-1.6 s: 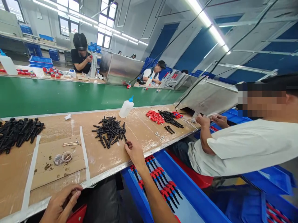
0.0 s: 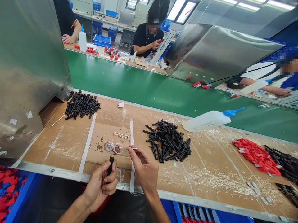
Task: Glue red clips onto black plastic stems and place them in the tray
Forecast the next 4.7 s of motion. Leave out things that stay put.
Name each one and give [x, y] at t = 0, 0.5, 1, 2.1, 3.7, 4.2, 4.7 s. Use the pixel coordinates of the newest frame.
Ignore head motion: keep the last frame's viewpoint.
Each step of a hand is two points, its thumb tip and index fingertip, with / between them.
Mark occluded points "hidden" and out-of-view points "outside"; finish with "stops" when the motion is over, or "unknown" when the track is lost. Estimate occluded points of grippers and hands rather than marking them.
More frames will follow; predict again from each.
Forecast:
cotton swab: [128, 148] [127, 155] [122, 159] [122, 163] [123, 151] stops
black plastic stem: [110, 166] [110, 166] [110, 166] [110, 167] hidden hidden outside
left hand: [110, 162]/[114, 171] [110, 161]/[114, 169] [110, 161]/[114, 169] [110, 162]/[114, 171] [38, 195]/[45, 206] unknown
right hand: [130, 150]/[129, 148] [129, 157]/[129, 155] [124, 161]/[123, 158] [124, 167]/[122, 162] unknown

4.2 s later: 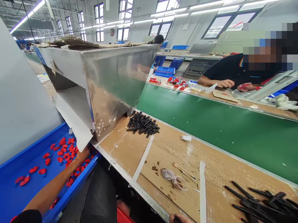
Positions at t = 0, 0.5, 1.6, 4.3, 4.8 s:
black plastic stem: hidden [139, 212] outside hidden hidden
red and blue clip: hidden [107, 176] outside hidden hidden

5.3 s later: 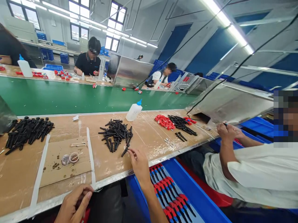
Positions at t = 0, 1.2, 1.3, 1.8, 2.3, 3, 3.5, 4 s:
cotton swab: [77, 154] [82, 155] [83, 154] [81, 162] [79, 166] [78, 168] [77, 170] [80, 158]
black plastic stem: [125, 151] [65, 177] [65, 177] [66, 176] [65, 177] [65, 178] [64, 178] [63, 180]
left hand: [91, 188]/[94, 189] [64, 173]/[69, 180] [65, 174]/[70, 179] [65, 173]/[70, 179] [65, 173]/[70, 178] [65, 175]/[69, 180] [64, 175]/[69, 180] [62, 175]/[68, 181]
right hand: [129, 151]/[126, 150] [83, 156]/[83, 154] [84, 155]/[85, 153] [81, 161]/[81, 159] [79, 167]/[78, 164] [80, 172]/[75, 167] [78, 173]/[72, 169] [79, 156]/[81, 154]

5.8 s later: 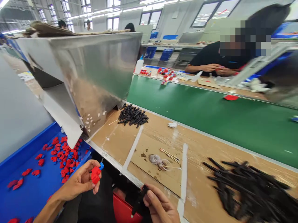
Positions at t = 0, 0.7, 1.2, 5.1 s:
black plastic stem: [140, 199] [162, 196] [170, 204] hidden
red and blue clip: [96, 173] [160, 182] [177, 199] hidden
left hand: [97, 182]/[100, 167] [161, 180]/[158, 187] [171, 206]/[174, 192] unknown
right hand: [149, 191]/[145, 185] [166, 195]/[166, 191] [173, 208]/[180, 190] outside

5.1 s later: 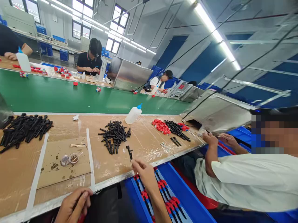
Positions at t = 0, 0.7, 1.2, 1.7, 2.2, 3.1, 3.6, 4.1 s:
cotton swab: [77, 155] [75, 157] [75, 156] [80, 157] [75, 167] [73, 172] [67, 177] [82, 161]
black plastic stem: [130, 154] [61, 186] [65, 179] [65, 178] [65, 178] [65, 179] stops
right hand: [130, 158]/[130, 165] [80, 156]/[81, 152] [78, 157]/[77, 155] [84, 158]/[85, 156] [79, 170]/[78, 166] [77, 177]/[72, 172] [75, 179]/[67, 176] [82, 165]/[82, 161]

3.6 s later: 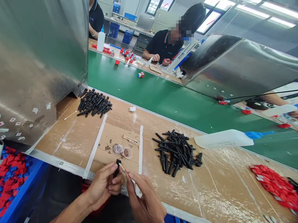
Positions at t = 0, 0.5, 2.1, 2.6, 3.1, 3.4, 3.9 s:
cotton swab: [126, 172] [139, 162] [130, 153] stops
black plastic stem: [117, 168] [116, 168] hidden hidden outside [113, 213] [112, 214]
red and blue clip: hidden hidden hidden outside [75, 195] [90, 194] [98, 199]
left hand: [117, 164]/[121, 173] [116, 164]/[120, 172] [11, 167]/[11, 162] outside [72, 193]/[84, 177] [95, 206]/[97, 186] [99, 199]/[105, 186]
right hand: [130, 177]/[129, 173] [139, 166]/[139, 162] unknown

